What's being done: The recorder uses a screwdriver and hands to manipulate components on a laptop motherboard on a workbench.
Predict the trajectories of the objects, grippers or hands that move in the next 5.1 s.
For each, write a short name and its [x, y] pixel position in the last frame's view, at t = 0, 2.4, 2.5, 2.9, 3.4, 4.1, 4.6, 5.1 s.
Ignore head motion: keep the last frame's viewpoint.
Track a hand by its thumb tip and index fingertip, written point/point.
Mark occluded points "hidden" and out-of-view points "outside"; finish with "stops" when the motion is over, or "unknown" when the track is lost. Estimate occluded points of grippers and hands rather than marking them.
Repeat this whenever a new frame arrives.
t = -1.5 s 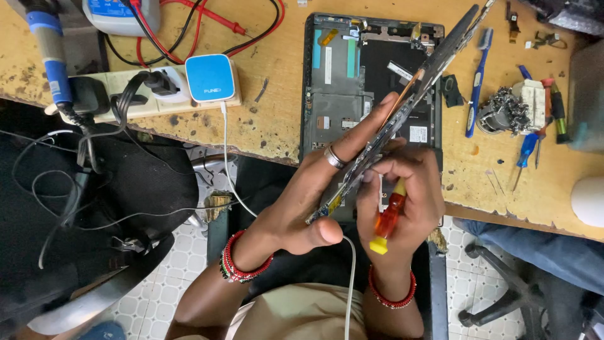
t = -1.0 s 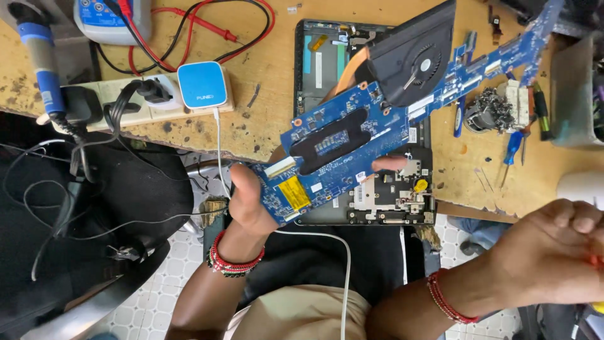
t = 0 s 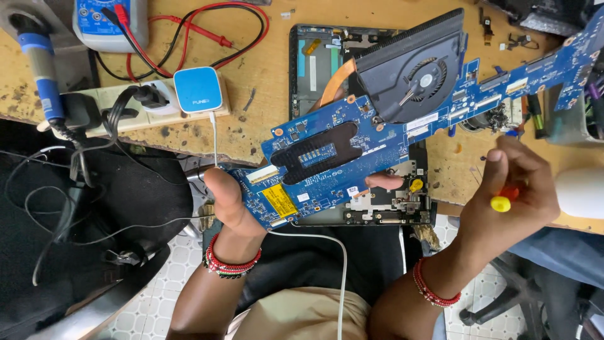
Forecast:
blue laptop motherboard with cooling fan: [392, 132] [383, 135] [377, 123] [360, 136] [362, 145] [365, 154] hidden hidden
red and yellow screwdriver: [505, 194] hidden hidden [479, 257] [417, 245] [407, 258] [405, 256] [405, 254]
left hand: [219, 174]/[283, 127] [224, 167]/[345, 83] [218, 170]/[346, 82] [132, 183]/[306, 67] [135, 172]/[295, 79] [151, 181]/[330, 83] unknown

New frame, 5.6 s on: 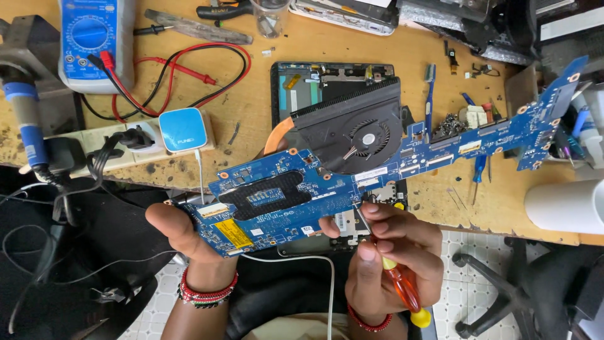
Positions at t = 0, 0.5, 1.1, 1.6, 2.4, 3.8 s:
red and yellow screwdriver: [392, 267] [393, 268] [405, 264] [407, 261] [407, 255] [414, 256]
right hand: [365, 246]/[388, 247] [368, 248]/[389, 248] [379, 236]/[403, 241] [387, 225]/[402, 237] [385, 224]/[406, 232] [391, 231]/[415, 235]

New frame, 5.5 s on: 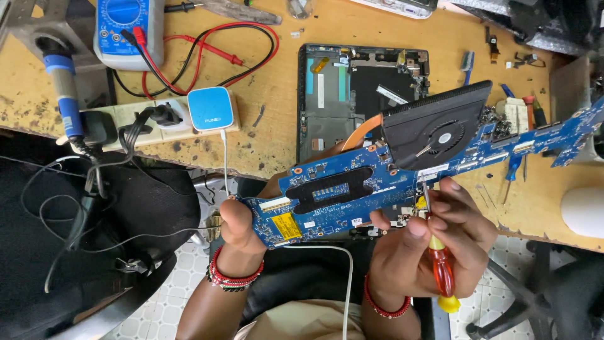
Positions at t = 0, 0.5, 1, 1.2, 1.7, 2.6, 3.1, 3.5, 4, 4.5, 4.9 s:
blue laptop motherboard with cooling fan: [403, 177] [399, 174] [389, 168] [387, 168] [397, 169] [405, 197] [408, 197] [409, 199] [408, 201] [409, 201] [403, 197]
red and yellow screwdriver: [437, 247] [439, 248] [432, 240] [430, 238] [431, 239] [447, 260] [455, 253] [454, 257] [451, 257] [441, 258] [425, 273]
left hand: [223, 204]/[375, 121] [216, 206]/[364, 127] [209, 198]/[360, 132] [204, 199]/[363, 126] [230, 204]/[349, 144] [312, 294]/[389, 198] [326, 297]/[390, 200] [322, 295]/[390, 203] [322, 294]/[394, 203] [324, 289]/[392, 201] [311, 258]/[393, 184]
right hand: [419, 218]/[440, 224] [420, 224]/[447, 232] [412, 205]/[436, 220] [410, 204]/[431, 216] [408, 210]/[441, 221] [416, 259]/[437, 241] [427, 249]/[437, 236] [425, 252]/[435, 240] [420, 254]/[432, 240] [407, 254]/[425, 240] [395, 271]/[419, 251]

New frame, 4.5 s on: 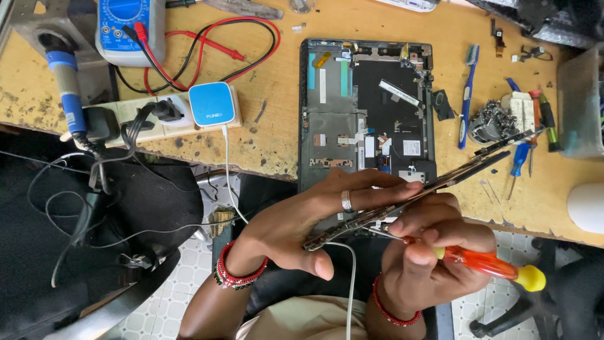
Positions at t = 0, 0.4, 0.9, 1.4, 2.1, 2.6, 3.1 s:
blue laptop motherboard with cooling fan: [418, 195] [413, 189] [421, 193] [426, 193] [415, 207] [415, 204] [404, 187]
red and yellow screwdriver: [451, 254] [434, 269] [413, 264] [405, 265] [387, 279] [388, 271] [414, 261]
left hand: [329, 282]/[401, 194] [316, 249]/[402, 178] [275, 197]/[379, 172] [276, 203]/[366, 186] [263, 218]/[384, 186] [264, 218]/[384, 187] [264, 202]/[387, 169]
right hand: [415, 248]/[434, 235] [402, 266]/[428, 246] [373, 242]/[411, 238] [364, 232]/[399, 236] [347, 245]/[374, 250] [346, 240]/[375, 245] [383, 239]/[409, 239]

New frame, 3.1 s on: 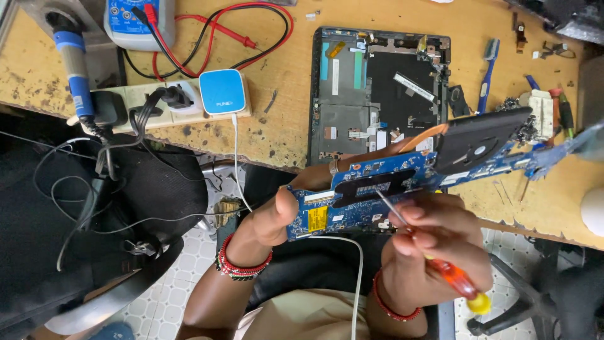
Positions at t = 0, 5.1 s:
blue laptop motherboard with cooling fan: [429, 179] [382, 117]
left hand: [280, 192]/[405, 160] [231, 170]/[292, 119]

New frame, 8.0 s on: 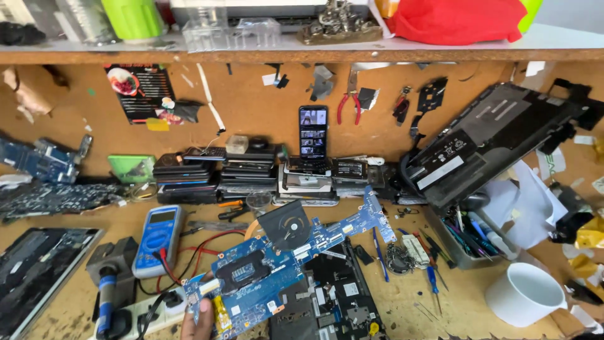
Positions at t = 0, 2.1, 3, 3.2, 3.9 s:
blue laptop motherboard with cooling fan: [288, 253] [280, 241] [299, 240] stops
red and yellow screwdriver: hidden hidden [363, 216] [358, 212] [353, 209]
left hand: [205, 300]/[211, 277] [202, 312]/[220, 285] [224, 316]/[245, 289] [228, 320]/[248, 288] [228, 319]/[249, 287]

